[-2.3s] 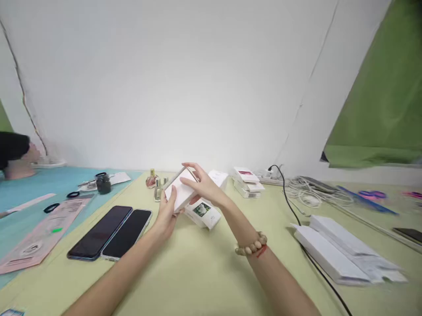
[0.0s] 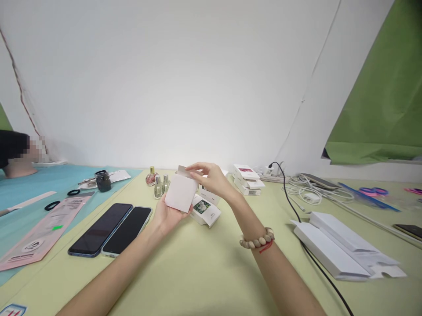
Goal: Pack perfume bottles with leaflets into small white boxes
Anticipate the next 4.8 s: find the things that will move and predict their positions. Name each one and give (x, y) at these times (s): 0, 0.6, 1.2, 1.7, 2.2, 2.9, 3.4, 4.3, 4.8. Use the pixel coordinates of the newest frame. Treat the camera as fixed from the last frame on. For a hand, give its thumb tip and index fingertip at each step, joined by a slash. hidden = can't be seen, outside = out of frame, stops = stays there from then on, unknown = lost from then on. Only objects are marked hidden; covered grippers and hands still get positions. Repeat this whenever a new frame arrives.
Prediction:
white cardboard insert: (181, 191) (182, 192) (188, 193) (190, 197) (196, 190) (213, 173) (220, 165) (218, 162) (204, 164)
white perfume box with dark green picture: (205, 210) (205, 210) (205, 210) (205, 210) (205, 210) (203, 210) (199, 211) (179, 192) (185, 200)
left hand: (174, 192)/(181, 187) (177, 189)/(186, 187) (186, 193)/(199, 193) (191, 199)/(204, 199) (183, 192)/(207, 203) (195, 220)/(197, 204) (200, 228)/(197, 205) (178, 187)/(177, 187) (182, 190)/(185, 190)
right hand: (192, 174)/(186, 172) (182, 176)/(179, 163) (187, 191)/(178, 166) (187, 196)/(176, 163) (188, 181)/(182, 160) (210, 156)/(210, 142) (216, 156)/(222, 136) (219, 151)/(224, 135) (215, 155)/(215, 139)

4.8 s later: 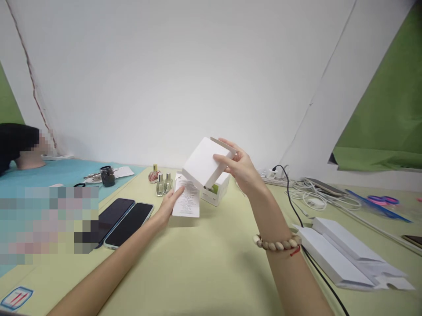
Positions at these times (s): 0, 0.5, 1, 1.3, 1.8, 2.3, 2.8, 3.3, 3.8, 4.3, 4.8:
white cardboard insert: (206, 163) (213, 166) (197, 170) (195, 169) (197, 169) (202, 161) (182, 173) (175, 177) (192, 182) (186, 187) (182, 189)
white perfume box with dark green picture: (187, 197) (185, 204) (193, 217) (192, 218) (191, 216) (184, 212) (179, 223) stops
left hand: (184, 188)/(187, 189) (182, 189)/(183, 183) (198, 200)/(183, 187) (198, 203)/(183, 187) (196, 200)/(181, 188) (189, 193)/(176, 186) (175, 178)/(178, 174) (167, 173)/(181, 172) (179, 181)/(189, 182) (177, 182)/(191, 186) (181, 189)/(192, 189)
right hand: (218, 154)/(219, 139) (215, 156)/(223, 135) (204, 162)/(203, 143) (208, 160)/(205, 144) (208, 160)/(204, 147) (220, 148)/(221, 142) (199, 161)/(191, 154) (183, 184)/(177, 170) (200, 161)/(195, 164) (191, 171)/(184, 172) (182, 193)/(178, 167)

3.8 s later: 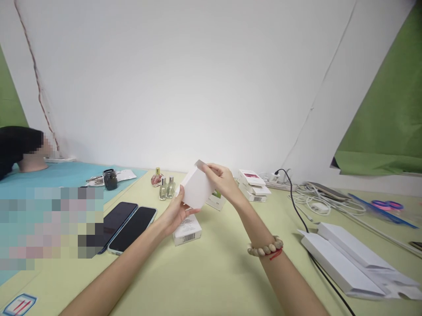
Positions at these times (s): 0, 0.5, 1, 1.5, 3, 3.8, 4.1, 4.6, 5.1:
white cardboard insert: (196, 186) (191, 191) (187, 194) (196, 196) (212, 173) (202, 175) (204, 181) (203, 184) (199, 191)
white perfume box with dark green picture: (187, 229) (187, 229) (187, 229) (187, 229) (212, 215) (199, 211) stops
left hand: (184, 186)/(193, 186) (181, 187)/(195, 190) (186, 194)/(196, 193) (190, 194)/(207, 201) (208, 234)/(204, 202) (198, 208)/(191, 193) (197, 209)/(189, 194) (199, 210)/(183, 196) (195, 206)/(186, 191)
right hand: (205, 166)/(199, 169) (197, 175)/(190, 176) (188, 198)/(184, 172) (199, 201)/(186, 180) (214, 175)/(213, 154) (213, 175)/(203, 158) (214, 181)/(204, 166) (213, 183)/(203, 169) (202, 182)/(194, 179)

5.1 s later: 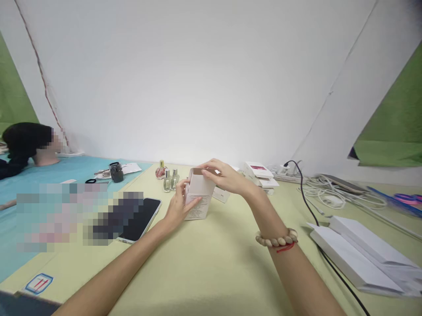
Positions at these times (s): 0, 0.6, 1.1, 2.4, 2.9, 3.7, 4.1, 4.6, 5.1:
white perfume box with dark green picture: (198, 205) (201, 201) (200, 201) (193, 215) (220, 239) (220, 241) (206, 208) (192, 193) (200, 201)
round glass perfume bottle: (201, 176) (201, 176) (201, 176) (201, 176) (201, 176) (199, 177) (205, 186) (215, 201) (238, 217)
left hand: (199, 198)/(189, 183) (195, 198)/(198, 192) (197, 198)/(198, 197) (195, 197)/(198, 199) (222, 272)/(219, 234) (222, 276)/(221, 236) (211, 225)/(198, 198) (188, 188)/(186, 181) (194, 195)/(193, 193)
right hand: (205, 173)/(197, 171) (202, 182)/(204, 185) (203, 183)/(202, 187) (216, 170)/(209, 162) (203, 178)/(199, 166) (199, 179)/(197, 179) (200, 191)/(198, 188) (211, 204)/(205, 195) (230, 223)/(213, 207)

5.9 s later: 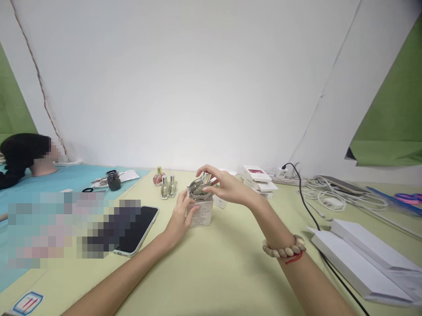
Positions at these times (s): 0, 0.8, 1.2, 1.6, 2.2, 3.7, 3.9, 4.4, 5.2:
left hand: (196, 206)/(197, 206) (195, 204)/(199, 201) (196, 206)/(188, 195) (194, 205)/(190, 193) (194, 205)/(195, 194) (199, 209)/(199, 202) (198, 206)/(200, 200) (198, 206)/(199, 201) (196, 205)/(197, 204)
right hand: (206, 189)/(198, 178) (202, 201)/(198, 204) (216, 191)/(211, 194) (213, 191)/(208, 194) (206, 201)/(210, 204) (205, 195)/(202, 200) (206, 196)/(200, 198) (205, 198)/(199, 198) (206, 200)/(200, 197)

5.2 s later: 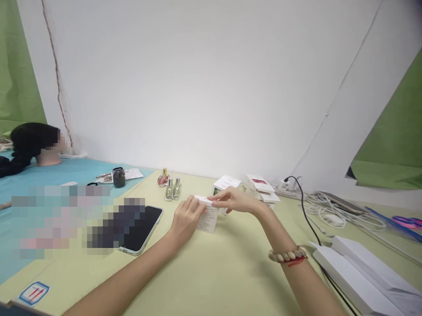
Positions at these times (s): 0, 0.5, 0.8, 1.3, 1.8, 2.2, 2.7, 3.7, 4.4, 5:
white perfume box with dark green picture: (207, 215) (210, 217) (209, 214) (220, 204) (221, 203) (223, 202) (237, 201) (230, 206) stops
white perfume box with pink picture: (260, 183) (260, 183) (260, 183) (260, 183) (260, 183) (260, 183) (260, 183) (266, 180) (202, 203) (206, 226)
left hand: (203, 210)/(204, 208) (209, 217)/(205, 200) (207, 220)/(196, 195) (199, 218)/(199, 200) (200, 220)/(201, 204) (202, 223)/(204, 207) (203, 224)/(206, 210) (204, 225)/(207, 209) (207, 214)/(201, 203) (203, 210)/(198, 206)
right hand: (215, 205)/(207, 202) (219, 220)/(207, 206) (211, 209)/(202, 194) (221, 206)/(217, 189) (223, 204)/(222, 188) (219, 207)/(219, 185) (228, 187)/(225, 181) (283, 172)/(273, 167) (208, 207)/(195, 200) (304, 204)/(316, 200)

